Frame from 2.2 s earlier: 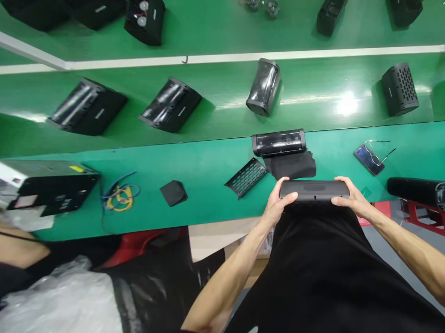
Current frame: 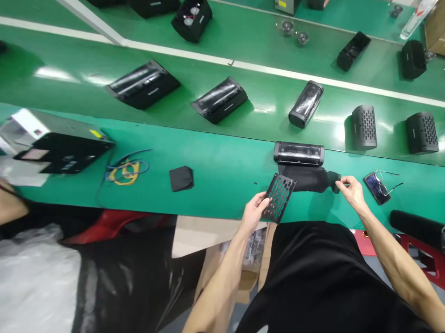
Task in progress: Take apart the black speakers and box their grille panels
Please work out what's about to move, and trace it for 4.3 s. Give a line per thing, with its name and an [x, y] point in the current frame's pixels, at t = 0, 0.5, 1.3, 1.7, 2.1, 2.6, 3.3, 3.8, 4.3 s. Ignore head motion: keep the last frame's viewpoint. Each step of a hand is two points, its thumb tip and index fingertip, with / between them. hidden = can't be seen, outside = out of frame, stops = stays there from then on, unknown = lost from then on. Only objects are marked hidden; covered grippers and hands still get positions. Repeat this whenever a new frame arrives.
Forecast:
black perforated grille panel: [277, 198] [303, 198] [318, 208] [316, 201] [317, 199] [320, 198] [318, 197] stops
black fabric sheet: [316, 179] [321, 212] [318, 207] [315, 200] [317, 199] [319, 198] [317, 197] stops
left hand: [270, 197]/[268, 193] [289, 185]/[299, 189] [308, 203]/[312, 194] [297, 192]/[298, 185] [297, 195]/[297, 185] [302, 202]/[300, 182] [300, 195]/[299, 182] stops
right hand: [336, 180]/[341, 184] [325, 202]/[327, 192] [329, 194]/[333, 191] [332, 191]/[338, 195] [335, 189]/[339, 195] [338, 193]/[337, 192] [335, 197]/[335, 192] [335, 196]/[335, 193] [336, 192]/[336, 194]

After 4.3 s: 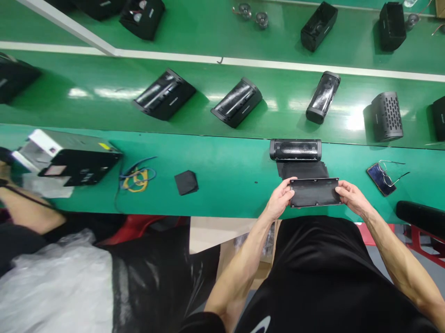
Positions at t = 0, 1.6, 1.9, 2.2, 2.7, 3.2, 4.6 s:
black portable speaker: [323, 97] [323, 97] [327, 96] [375, 76] [349, 167] [319, 172] [335, 165]
black perforated grille panel: [314, 192] [288, 175] [265, 164] [266, 160] [309, 169] [308, 173] hidden
black fabric sheet: [314, 192] [288, 175] [265, 164] [266, 160] [309, 169] hidden hidden
left hand: [297, 190]/[296, 178] [277, 160]/[301, 172] [250, 152]/[285, 157] [246, 151]/[286, 154] [290, 169]/[319, 162] [304, 175]/[325, 160] [317, 163]/[322, 143]
right hand: [335, 188]/[336, 189] [329, 111]/[333, 116] [323, 96]/[326, 99] [389, 96]/[382, 95] [355, 175]/[366, 132] [322, 181]/[341, 131] [345, 188]/[375, 162]

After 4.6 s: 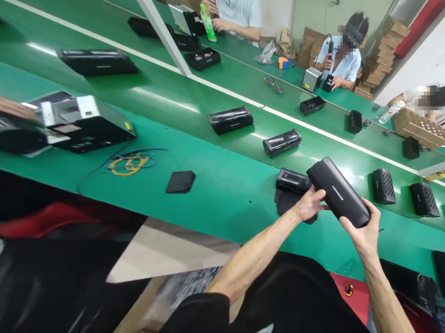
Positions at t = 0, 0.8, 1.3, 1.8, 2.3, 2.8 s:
black portable speaker: [339, 192] [359, 202] [330, 235] [324, 242] [320, 239] [323, 237]
black perforated grille panel: hidden [341, 215] [319, 250] [314, 259] [313, 249] [318, 241]
left hand: [325, 190]/[327, 180] [319, 203]/[334, 207] [308, 230]/[308, 206] [302, 237]/[299, 217] [302, 222]/[297, 219] [305, 221]/[299, 215]
right hand: [341, 215]/[363, 201] [336, 227]/[361, 193] [333, 261]/[340, 220] [336, 258]/[336, 243] [336, 241]/[331, 235] [337, 250]/[330, 241]

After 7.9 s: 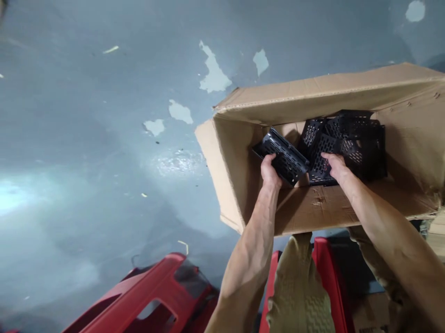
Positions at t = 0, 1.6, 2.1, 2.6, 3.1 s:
stack of black grille panels: [284, 156] [286, 163] [296, 169] [295, 168] [292, 168]
left hand: [273, 153]/[276, 154] [285, 166]/[282, 163] [293, 167]/[290, 166] [291, 166]/[288, 167] [289, 165]/[287, 165]
right hand: [321, 153]/[324, 152] [291, 176]/[286, 173] [354, 143]/[357, 121] [356, 136]/[349, 124] [358, 124]/[357, 115]

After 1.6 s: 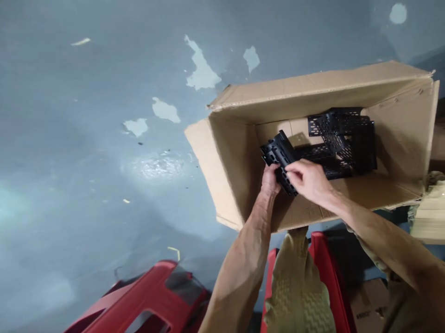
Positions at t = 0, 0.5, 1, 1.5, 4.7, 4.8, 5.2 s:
stack of black grille panels: [281, 161] [291, 166] [290, 166] [287, 166] outside outside outside
left hand: [280, 164]/[277, 162] [288, 165]/[285, 164] [286, 164]/[283, 165] [284, 163]/[282, 163] outside outside outside
right hand: [287, 173]/[282, 170] [346, 140]/[348, 120] [347, 133]/[340, 122] [349, 122]/[347, 113] unknown

